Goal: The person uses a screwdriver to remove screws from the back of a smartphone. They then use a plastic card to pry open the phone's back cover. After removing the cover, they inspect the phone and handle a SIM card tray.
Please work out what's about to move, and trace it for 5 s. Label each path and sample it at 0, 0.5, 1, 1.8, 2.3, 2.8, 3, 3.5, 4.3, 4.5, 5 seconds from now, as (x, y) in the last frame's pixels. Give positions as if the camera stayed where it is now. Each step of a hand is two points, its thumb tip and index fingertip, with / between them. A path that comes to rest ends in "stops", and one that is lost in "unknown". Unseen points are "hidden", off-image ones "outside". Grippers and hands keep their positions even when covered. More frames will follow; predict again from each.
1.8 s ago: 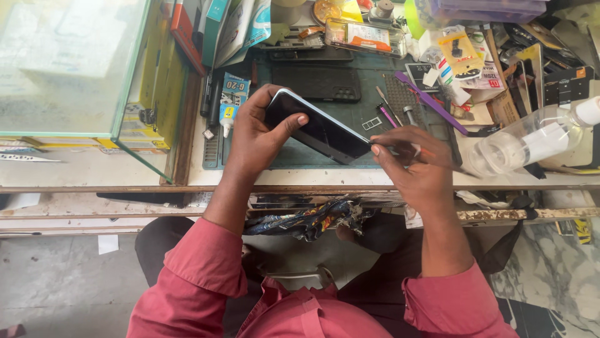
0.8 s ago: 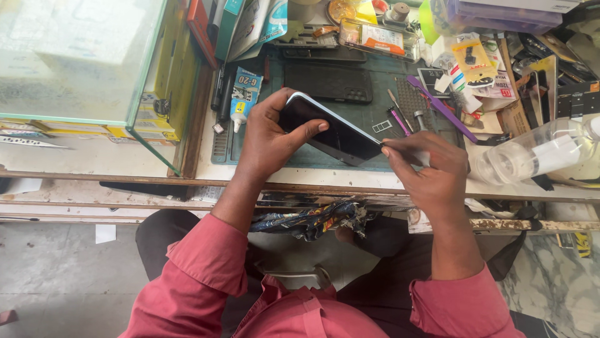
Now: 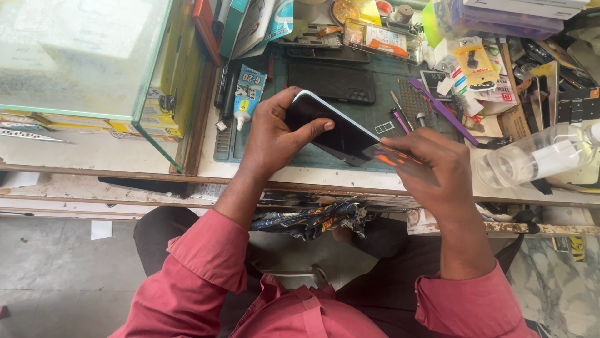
smartphone with light blue frame: (333, 129) (331, 120) (324, 113) (346, 117) (352, 121) (360, 152) (369, 163) (344, 283) (354, 267) (369, 236) (378, 96)
black plastic card with orange print: (403, 164) (349, 161) (323, 154) (377, 78) (389, 79) (354, 128) (358, 105) (387, 251) (358, 324) (387, 281) (440, 76)
left hand: (331, 125)/(319, 113) (330, 123)/(320, 111) (332, 122)/(320, 111) (357, 110)/(347, 82) (361, 122)/(340, 103) (375, 150)/(368, 127) (372, 178)/(363, 153) (364, 274)/(349, 255) (372, 279)/(352, 263) (368, 245)/(364, 228) (415, 97)/(403, 38)
right hand: (382, 158)/(384, 137) (390, 154)/(377, 131) (378, 147)/(364, 122) (373, 124)/(383, 114) (379, 123)/(387, 121) (392, 127)/(389, 112) (383, 133)/(393, 123) (371, 263)/(376, 254) (376, 291)/(380, 257) (394, 252)/(404, 227) (421, 84)/(428, 82)

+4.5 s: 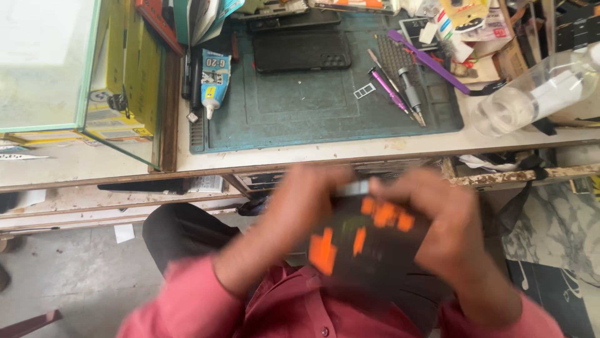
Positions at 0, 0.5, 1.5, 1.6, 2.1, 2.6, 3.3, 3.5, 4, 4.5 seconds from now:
smartphone with light blue frame: (349, 202) (332, 51) (365, 49) (364, 42) (360, 46) (346, 53) (329, 63) (329, 66) (327, 67) (317, 81)
black plastic card with orange print: (366, 244) (397, 14) (397, 29) (372, 59) (355, 63) (336, 89) (345, 74) (342, 81) (340, 53) (357, 66)
left hand: (350, 211)/(343, 194) (373, 44)/outside (384, 63)/(353, 18) (384, 64)/(359, 23) (383, 68)/(354, 41) (382, 75)/(359, 45) (375, 67)/(360, 38) (377, 66)/(362, 35) (385, 87)/(358, 36) (369, 101)/(357, 53)
right hand: (372, 213)/(377, 187) (378, 28)/(386, 25) (405, 54)/(411, 34) (409, 57)/(405, 33) (413, 70)/(382, 14) (402, 64)/(370, 24) (397, 66)/(380, 21) (399, 68)/(374, 24) (394, 46)/(380, 11) (385, 70)/(385, 43)

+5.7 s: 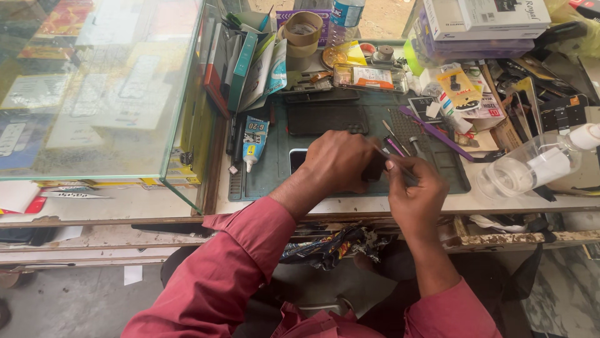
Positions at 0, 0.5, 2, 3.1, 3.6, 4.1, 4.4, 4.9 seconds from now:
smartphone with light blue frame: (337, 164) (340, 166) (339, 165) (335, 169) (336, 170) (334, 175) (336, 173) (349, 176)
black plastic card with orange print: (398, 163) (386, 176) (382, 182) (395, 160) (399, 166) (375, 180) (374, 171) (377, 197)
left hand: (361, 184)/(367, 158) (368, 183)/(370, 164) (377, 180)/(368, 165) (366, 180)/(373, 156) (364, 184)/(351, 161) (367, 182)/(355, 168) (362, 185)/(355, 165) (350, 178)/(346, 169)
right hand: (392, 163)/(393, 159) (393, 175)/(395, 162) (388, 171)/(395, 163) (388, 166)/(387, 154) (390, 164)/(392, 162) (384, 177)/(383, 157) (400, 175)/(386, 153) (392, 175)/(393, 157)

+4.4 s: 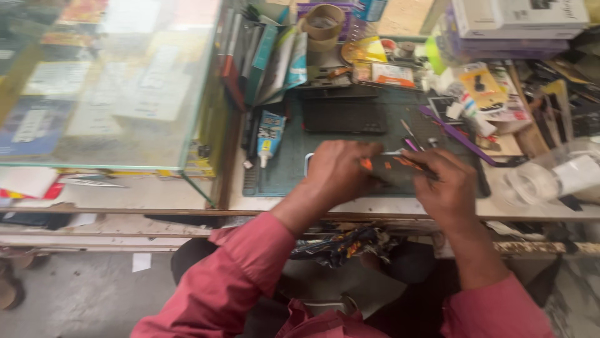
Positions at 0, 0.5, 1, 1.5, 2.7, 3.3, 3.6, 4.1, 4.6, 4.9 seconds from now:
smartphone with light blue frame: (354, 169) (368, 173) (369, 175) (364, 172) (369, 171) (367, 172) (366, 169) (357, 160) (361, 148) (361, 145)
black plastic card with orange print: (394, 169) (396, 195) (382, 200) (378, 194) (384, 185) (381, 186) (378, 184) (376, 168) (385, 153) (369, 168)
left hand: (381, 182)/(375, 161) (369, 174)/(366, 165) (369, 172)/(365, 166) (353, 175)/(344, 165) (346, 182)/(350, 142) (341, 182)/(348, 154) (346, 177)/(345, 151) (342, 154)/(341, 141) (365, 153)/(347, 126) (355, 149)/(345, 130)
right hand: (421, 175)/(408, 151) (413, 174)/(415, 156) (420, 178)/(404, 158) (424, 169)/(401, 152) (415, 176)/(403, 152) (413, 178)/(402, 153) (420, 178)/(402, 153) (408, 172)/(401, 156) (394, 166)/(397, 158) (400, 170)/(393, 155)

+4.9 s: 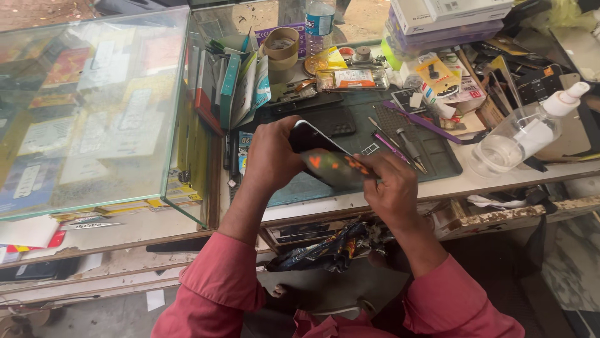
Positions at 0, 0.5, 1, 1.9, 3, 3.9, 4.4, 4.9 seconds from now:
smartphone with light blue frame: (325, 150) (326, 149) (312, 152) (310, 154) (313, 147) (345, 154) (347, 155) (323, 155)
black plastic card with orange print: (339, 170) (338, 162) (371, 175) (317, 168) (287, 163) (365, 155) (407, 143) (417, 145)
left hand: (321, 155)/(309, 140) (326, 153)/(310, 138) (315, 151)/(298, 140) (315, 160)/(304, 149) (333, 153)/(325, 135) (362, 142)/(345, 130) (360, 151)/(334, 140) (320, 146)/(306, 142)
right hand: (368, 167)/(358, 154) (364, 164)/(357, 154) (358, 176)/(353, 153) (354, 169)/(337, 150) (342, 150)/(333, 130) (361, 141)/(365, 130) (364, 139)/(368, 129) (371, 150)/(374, 144)

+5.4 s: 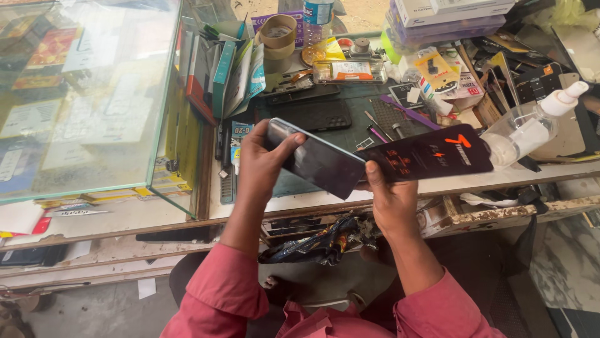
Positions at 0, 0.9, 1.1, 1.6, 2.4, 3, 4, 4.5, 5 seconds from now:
smartphone with light blue frame: (316, 159) (328, 162) (326, 162) (317, 159) (331, 142) (286, 139) (283, 148) (273, 142) (276, 143)
black plastic card with orange print: (427, 155) (423, 240) (422, 238) (419, 220) (463, 96) (371, 108) (321, 149) (308, 187) (310, 185)
left hand: (301, 136)/(292, 133) (344, 173)/(279, 114) (343, 169)/(278, 119) (335, 167)/(271, 120) (322, 157)/(305, 146) (290, 150)/(274, 123) (262, 114)/(268, 124) (284, 120)/(264, 126) (288, 123)/(266, 124)
right hand: (370, 166)/(365, 156) (370, 184)/(368, 168) (369, 184)/(368, 168) (361, 187)/(357, 172) (386, 126)/(386, 115) (333, 135)/(329, 124) (299, 145)/(298, 133) (299, 163)/(300, 141) (308, 166)/(307, 146)

